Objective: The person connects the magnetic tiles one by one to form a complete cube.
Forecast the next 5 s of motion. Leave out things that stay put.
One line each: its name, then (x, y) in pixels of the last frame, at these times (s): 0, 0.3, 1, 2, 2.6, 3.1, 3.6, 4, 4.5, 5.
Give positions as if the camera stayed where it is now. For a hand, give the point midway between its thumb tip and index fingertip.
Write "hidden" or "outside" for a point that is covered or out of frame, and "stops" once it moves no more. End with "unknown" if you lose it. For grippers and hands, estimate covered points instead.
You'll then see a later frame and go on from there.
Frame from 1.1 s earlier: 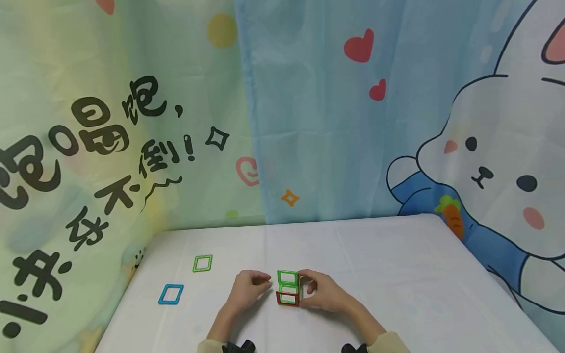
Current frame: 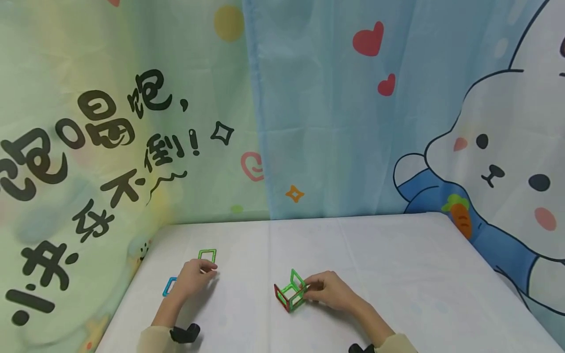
green and red square magnetic tile: (207, 257) (207, 257) (207, 257) (215, 256) (220, 255) (236, 265) (256, 273) (269, 272) (276, 275) (282, 280)
left hand: (240, 264) (231, 257) (229, 259) (236, 248) (237, 248) (252, 256) (271, 262) (283, 260) (290, 262) (294, 266)

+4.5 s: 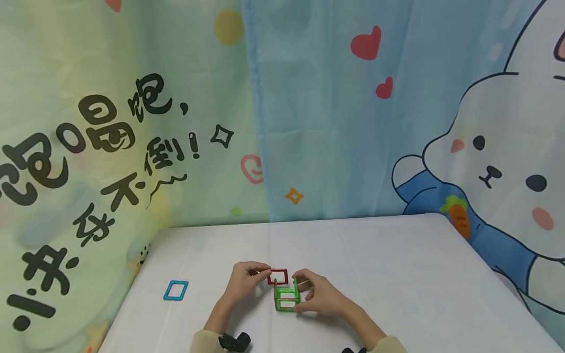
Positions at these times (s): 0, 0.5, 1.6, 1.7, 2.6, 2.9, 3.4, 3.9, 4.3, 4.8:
left hand: (290, 264) (295, 268) (296, 270) (296, 271) (298, 271) (299, 270) (300, 270) (297, 269) (289, 270) (279, 271)

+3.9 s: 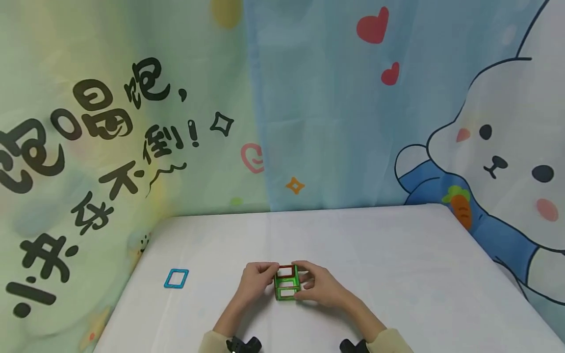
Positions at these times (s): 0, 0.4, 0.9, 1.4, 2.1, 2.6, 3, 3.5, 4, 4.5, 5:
blue square magnetic tile: (177, 278) (177, 278) (177, 278) (177, 278) (178, 279) (184, 280) (190, 280) (210, 276) (234, 273) (259, 277) (273, 278)
left hand: (298, 260) (290, 261) (280, 261) (234, 258) (197, 267) (206, 272) (212, 274) (231, 269) (253, 265) (275, 268) (288, 268)

